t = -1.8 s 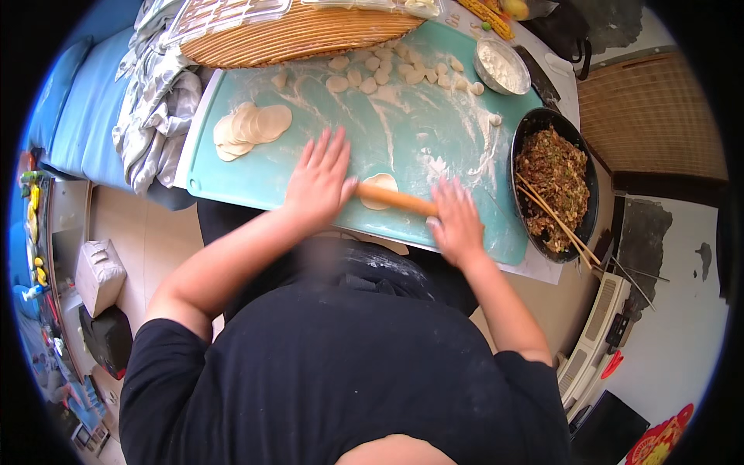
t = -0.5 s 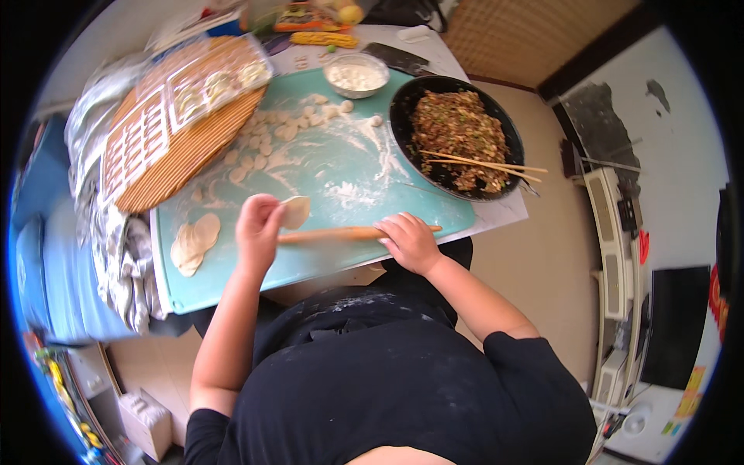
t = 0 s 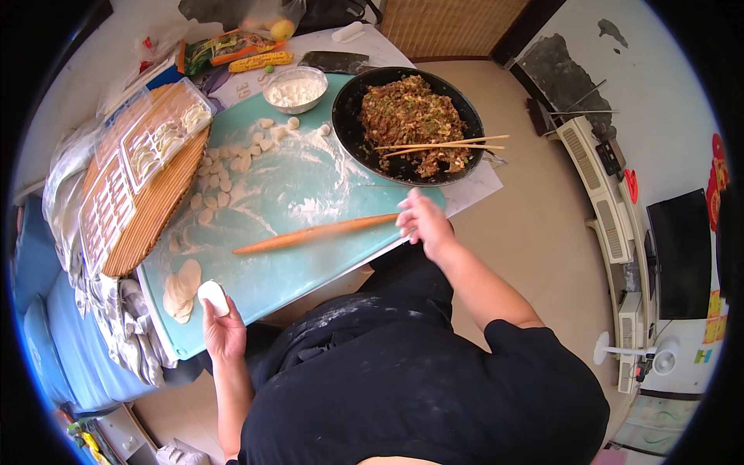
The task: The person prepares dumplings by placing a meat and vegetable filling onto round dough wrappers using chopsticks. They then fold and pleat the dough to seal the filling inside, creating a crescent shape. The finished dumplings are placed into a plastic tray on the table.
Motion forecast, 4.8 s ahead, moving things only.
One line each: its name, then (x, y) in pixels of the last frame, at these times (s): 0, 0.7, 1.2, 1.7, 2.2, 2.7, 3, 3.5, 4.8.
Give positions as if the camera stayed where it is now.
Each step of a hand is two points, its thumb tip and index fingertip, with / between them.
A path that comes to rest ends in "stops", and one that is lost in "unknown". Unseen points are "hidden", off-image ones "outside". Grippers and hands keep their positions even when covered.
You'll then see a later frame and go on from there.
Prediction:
round dough wrapper: (213, 298) (215, 316) (242, 278) (249, 273) (252, 277) (262, 269) (292, 259) (360, 234) (358, 238)
black pan of meat filling: (408, 126) (404, 140) (404, 156) stops
pair of long wooden chopsticks: (443, 145) (443, 145) (443, 145) (436, 172) (432, 175) (440, 152) (456, 152) (498, 180) (479, 193)
left hand: (202, 303)/(206, 288) (212, 320)/(212, 300) (239, 279)/(242, 262) (239, 270)/(248, 256) (240, 277)/(250, 262) (250, 267)/(261, 253) (290, 256)/(296, 241) (358, 224)/(368, 222) (355, 228)/(365, 226)
right hand: (412, 193)/(399, 205) (440, 190)/(421, 187) (483, 227)/(495, 222) (497, 156)/(498, 165) (487, 184)/(487, 179) (485, 148)/(476, 141) (450, 143)/(444, 157) (507, 180)/(495, 177) (482, 200)/(471, 198)

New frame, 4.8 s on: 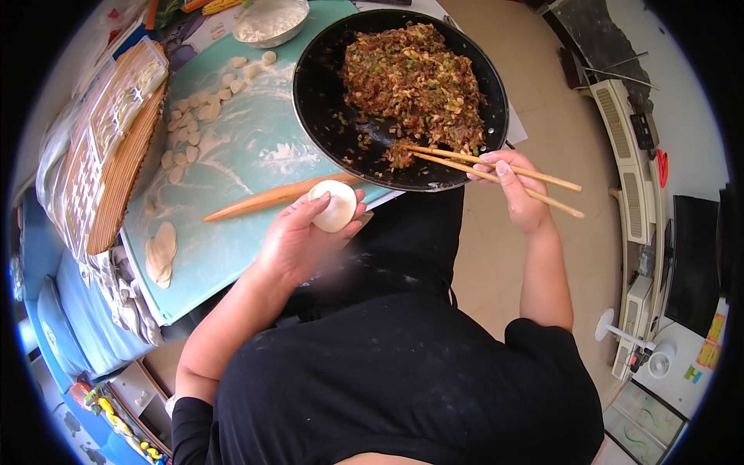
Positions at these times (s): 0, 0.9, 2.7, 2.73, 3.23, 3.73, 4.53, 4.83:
round dough wrapper: (331, 205) (311, 171) (364, 139) (363, 138) (368, 129) (359, 128) (358, 142) (323, 168)
pair of long wooden chopsticks: (494, 171) (486, 164) (496, 171) (495, 167) (498, 172) (506, 159) (497, 148) (504, 160)
left hand: (328, 193)/(345, 186) (302, 166)/(317, 147) (340, 120)/(363, 119) (338, 118)/(361, 118) (337, 112)/(366, 112) (333, 114)/(359, 109) (327, 130)/(354, 124) (289, 154)/(323, 147)
right hand: (500, 165)/(485, 160) (517, 161)/(496, 151) (541, 192)/(519, 174) (544, 190)/(521, 172) (557, 191)/(530, 173) (571, 179)/(547, 169) (565, 155)/(536, 148) (535, 150)/(511, 147)

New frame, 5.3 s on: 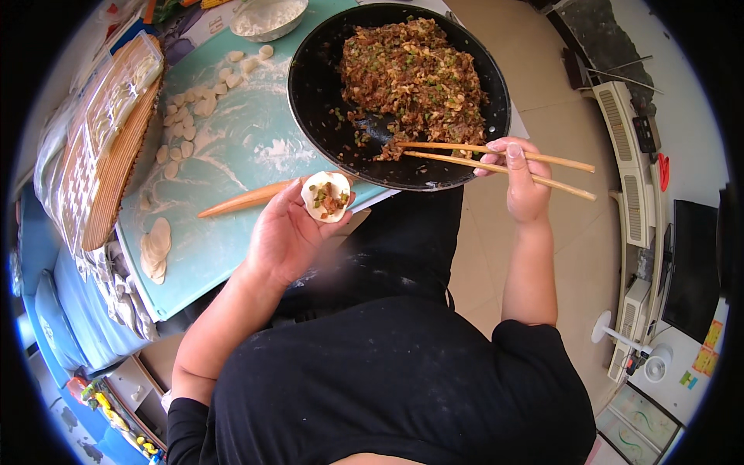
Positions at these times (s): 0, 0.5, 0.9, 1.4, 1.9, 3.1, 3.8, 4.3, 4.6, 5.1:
round dough wrapper: (327, 196) (332, 200) (325, 193) (320, 185) (305, 172) (263, 187) (288, 195) (288, 188) (298, 180) (314, 172)
pair of long wooden chopsticks: (498, 160) (484, 168) (459, 158) (431, 232) (439, 215) (476, 177) (477, 150) (469, 114) (428, 106) (438, 143)
left hand: (297, 178)/(330, 174) (307, 181)/(338, 176) (300, 179)/(330, 174) (293, 176)/(320, 165) (273, 166)/(306, 150) (233, 181)/(262, 169) (260, 183)/(295, 175) (261, 176)/(294, 169) (272, 167)/(304, 160) (288, 160)/(318, 152)
right hand: (514, 145)/(494, 146) (505, 153)/(481, 156) (509, 139)/(481, 144) (476, 244)/(449, 224) (513, 262)/(485, 230) (513, 173)/(491, 157) (512, 125)/(486, 131) (484, 95)/(465, 97) (425, 92)/(414, 94) (444, 129)/(428, 127)

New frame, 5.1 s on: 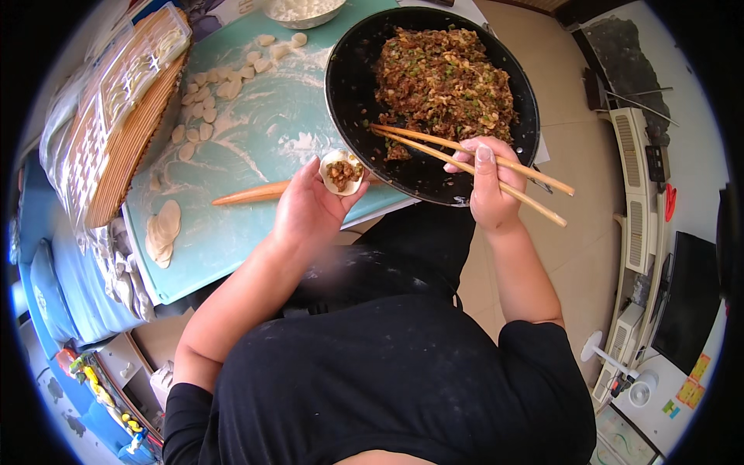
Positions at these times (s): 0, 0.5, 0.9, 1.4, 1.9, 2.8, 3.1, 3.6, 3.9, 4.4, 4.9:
round dough wrapper: (342, 172) (340, 169) (336, 154) (318, 166) (349, 133) (292, 187) (278, 205) (250, 217) (259, 213) (259, 207) (249, 214)
pair of long wooden chopsticks: (473, 162) (467, 156) (466, 184) (441, 229) (469, 235) (481, 209) (367, 95) (312, 50) (323, 54) (319, 94) (304, 244)
left hand: (316, 157)/(347, 151) (313, 156)/(343, 149) (309, 144)/(335, 134) (288, 161)/(318, 144) (317, 123)/(350, 110) (266, 180)/(295, 167) (253, 199)/(278, 184) (226, 216)/(248, 197) (234, 213)/(257, 196) (235, 207)/(257, 189) (231, 210)/(245, 195)
right hand: (481, 149)/(465, 144) (473, 144)/(461, 138) (499, 187)/(480, 175) (503, 269)/(483, 234) (524, 297)/(513, 252) (520, 223)/(502, 200) (343, 87)/(345, 89) (281, 55)/(304, 52) (294, 54)/(315, 53) (334, 25)/(318, 50) (331, 251)/(320, 227)

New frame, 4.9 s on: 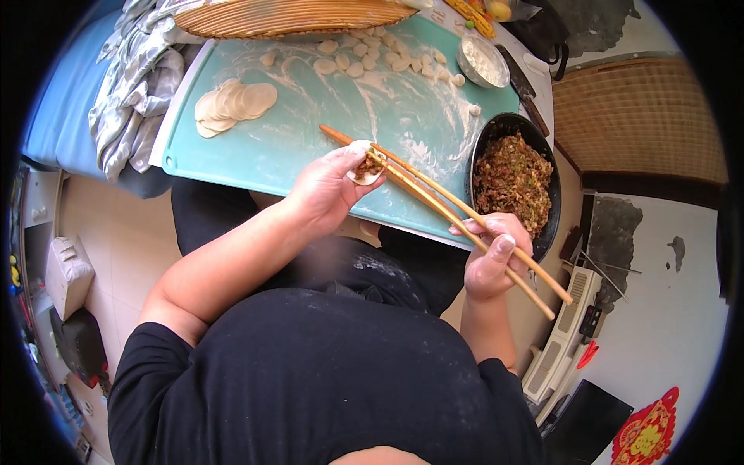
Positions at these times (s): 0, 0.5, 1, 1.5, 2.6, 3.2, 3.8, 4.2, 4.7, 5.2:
round dough wrapper: (366, 164) (332, 164) (319, 163) (325, 158) (351, 159) (363, 144) (360, 137) (364, 149) (370, 169) (373, 171)
pair of long wooden chopsticks: (471, 224) (478, 219) (454, 188) (457, 182) (450, 245) (440, 259) (429, 260) (490, 209) stops
left hand: (358, 147)/(373, 147) (327, 150)/(339, 148) (305, 144)/(324, 147) (314, 142)/(332, 144) (350, 149)/(364, 141) (358, 132)/(373, 127) (360, 125)/(372, 119) (356, 131)/(377, 128) (365, 154)/(385, 145) (375, 169)/(388, 149)
right hand: (507, 240)/(489, 222) (505, 228)/(490, 214) (467, 182)/(458, 177) (486, 179)/(469, 173) (475, 292)/(474, 260) (430, 299)/(441, 277) (428, 294)/(438, 272) (562, 224)/(538, 214) stops

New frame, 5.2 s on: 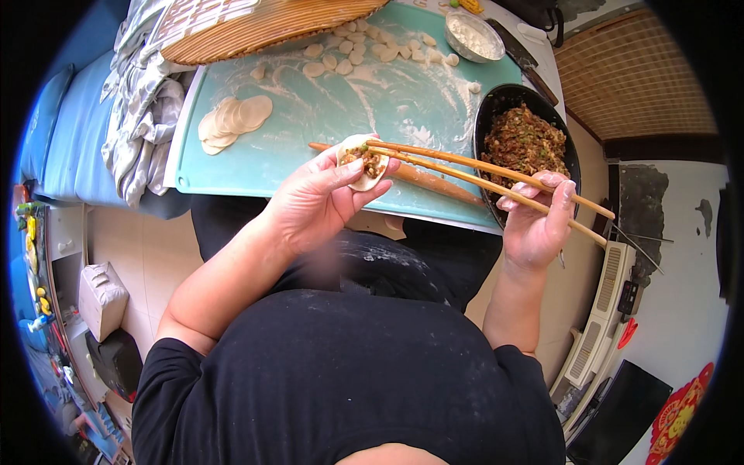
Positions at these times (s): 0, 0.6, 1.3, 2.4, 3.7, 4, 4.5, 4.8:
round dough wrapper: (363, 162) (360, 164) (363, 175) (369, 181) (380, 206) (374, 193) (373, 193) (367, 186)
pair of long wooden chopsticks: (492, 179) (482, 190) (479, 175) (501, 186) (490, 174) (483, 176) (475, 169) (510, 165)
left hand: (360, 159)/(378, 137) (320, 128)/(375, 140) (330, 140)/(381, 153) (338, 142)/(388, 157) (349, 154)/(402, 189) (343, 147)/(394, 178) (342, 147)/(394, 175) (339, 148)/(382, 164)
right hand: (575, 187)/(547, 180) (565, 184)/(539, 182) (563, 167)/(539, 166) (589, 184)/(563, 179) (558, 140)/(534, 149) (553, 144)/(526, 153) (541, 143)/(520, 151) (573, 168)/(556, 168)

